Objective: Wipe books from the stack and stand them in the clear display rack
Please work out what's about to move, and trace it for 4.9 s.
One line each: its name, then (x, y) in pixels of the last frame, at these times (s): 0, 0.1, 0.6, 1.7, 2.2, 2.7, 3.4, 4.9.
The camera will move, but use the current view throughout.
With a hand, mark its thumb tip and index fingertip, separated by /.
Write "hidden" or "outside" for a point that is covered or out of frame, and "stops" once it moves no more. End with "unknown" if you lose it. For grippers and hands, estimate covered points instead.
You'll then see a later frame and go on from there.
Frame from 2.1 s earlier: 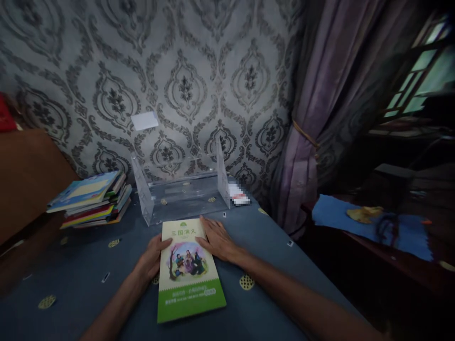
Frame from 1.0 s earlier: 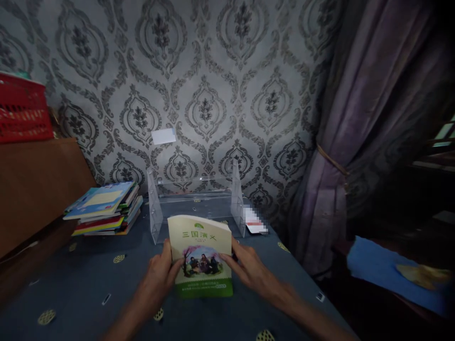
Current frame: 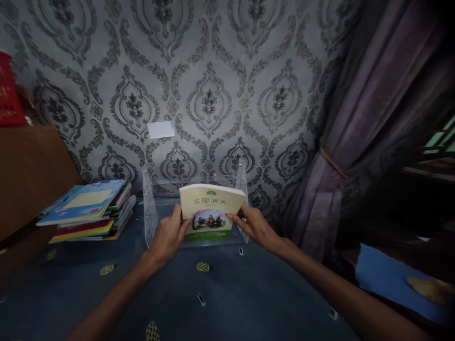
cream and green book: (210, 216) (212, 209) (223, 131) (229, 138) (223, 147) stops
left hand: (189, 218)/(186, 216) (190, 210)/(188, 208) (197, 143)/(189, 134) (209, 143)/(204, 137) (212, 148)/(209, 140) (213, 148)/(211, 147) (202, 153)/(199, 146) (82, 217)/(96, 206)
right hand: (227, 213)/(227, 214) (230, 205)/(229, 205) (241, 139)/(240, 131) (244, 144)/(244, 137) (239, 146)/(238, 137) (243, 146)/(242, 143) (246, 151)/(245, 149) (205, 278)/(200, 275)

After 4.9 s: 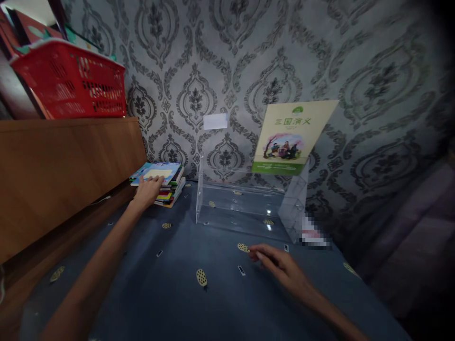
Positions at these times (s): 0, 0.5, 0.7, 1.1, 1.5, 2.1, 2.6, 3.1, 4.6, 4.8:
blue fairy tale book: (156, 173) (158, 181) (158, 187) (164, 217) (179, 249) (194, 268) (212, 277) (217, 277) (233, 266) (234, 268)
left hand: (158, 184)/(164, 179) (159, 195)/(165, 186) (160, 204)/(167, 194) (157, 217)/(154, 203) (158, 223)/(156, 222) (168, 233)/(166, 233) (181, 248)/(178, 257) (180, 247)/(181, 247) (208, 245)/(215, 242) (208, 245)/(214, 241)
right hand: (255, 252)/(246, 252) (196, 213)/(192, 217) (180, 196)/(174, 203) (174, 217)/(174, 212) (187, 245)/(185, 240) (208, 257)/(205, 255) (230, 262)/(227, 251) (240, 265)/(234, 247) (236, 251)/(233, 243) (247, 246)/(244, 246)

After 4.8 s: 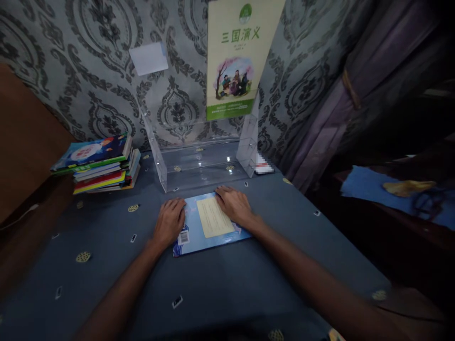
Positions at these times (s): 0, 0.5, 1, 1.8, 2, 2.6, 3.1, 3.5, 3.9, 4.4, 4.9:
left hand: (183, 210)/(187, 204) (210, 216)/(210, 206) (178, 212)/(179, 204) (178, 212)/(180, 205) (178, 212)/(180, 205) (178, 212)/(180, 207) (173, 210)/(179, 202) (170, 206)/(175, 201) (171, 206)/(175, 201) (175, 209)/(178, 208) (176, 208)/(177, 217)
right hand: (217, 196)/(215, 196) (218, 196)/(214, 194) (217, 196)/(214, 195) (231, 216)/(225, 200) (240, 235)/(231, 217) (232, 242)/(223, 224) (201, 254)/(192, 228) (178, 253)/(170, 234) (180, 250)/(175, 220) (187, 273)/(179, 234) (189, 264)/(186, 249)

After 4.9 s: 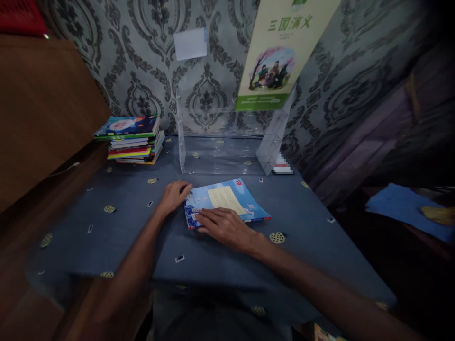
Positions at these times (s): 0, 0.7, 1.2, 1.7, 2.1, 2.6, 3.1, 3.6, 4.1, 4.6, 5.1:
blue fairy tale book: (224, 203) (227, 193) (228, 187) (219, 179) (222, 177) (230, 206) (224, 203) stops
left hand: (192, 185)/(190, 193) (203, 206)/(210, 198) (203, 195)/(206, 192) (199, 186)/(197, 181) (206, 190)/(204, 184) (204, 192)/(209, 189) (209, 196)/(203, 197) (205, 184)/(209, 179) (205, 184)/(209, 179) (204, 184)/(209, 179) (221, 184)/(233, 180)
right hand: (197, 229)/(195, 218) (205, 206)/(205, 201) (246, 190)/(247, 183) (244, 185)/(242, 183) (252, 179)/(246, 178) (254, 179)/(257, 189) (235, 177)/(239, 178) (237, 180)/(239, 178) (238, 185)/(230, 179) (244, 183)/(236, 175) (247, 180)/(240, 170)

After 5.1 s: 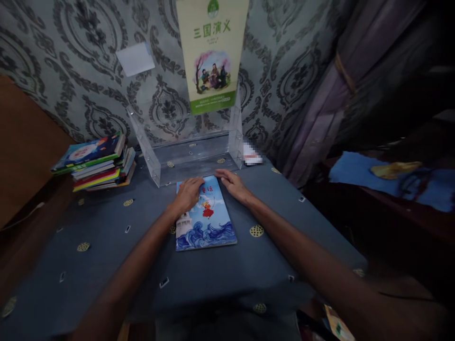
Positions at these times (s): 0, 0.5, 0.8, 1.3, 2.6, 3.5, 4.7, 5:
left hand: (197, 190)/(208, 184) (208, 186)/(218, 181) (211, 195)/(224, 192) (235, 255)/(233, 218) (227, 250)/(241, 244) (174, 187)/(182, 179) (177, 189)/(184, 182) (177, 189)/(185, 184)
right hand: (220, 179)/(213, 171) (221, 177)/(214, 169) (219, 179)/(213, 172) (220, 180)/(212, 175) (219, 181)/(210, 176) (186, 200)/(174, 199) (209, 225)/(200, 211) (204, 198)/(201, 188)

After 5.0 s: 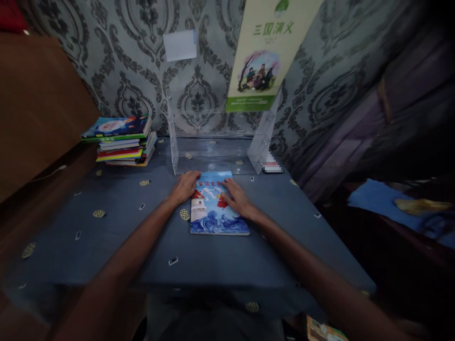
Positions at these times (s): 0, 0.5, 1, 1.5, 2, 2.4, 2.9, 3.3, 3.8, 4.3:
left hand: (194, 180)/(202, 176) (190, 178)/(195, 175) (189, 178)/(194, 175) (190, 178)/(195, 176) (190, 178)/(195, 176) (190, 179)/(195, 177) (191, 178)/(196, 177) (192, 179)/(197, 177) (192, 179)/(197, 176) (194, 172)/(194, 170)

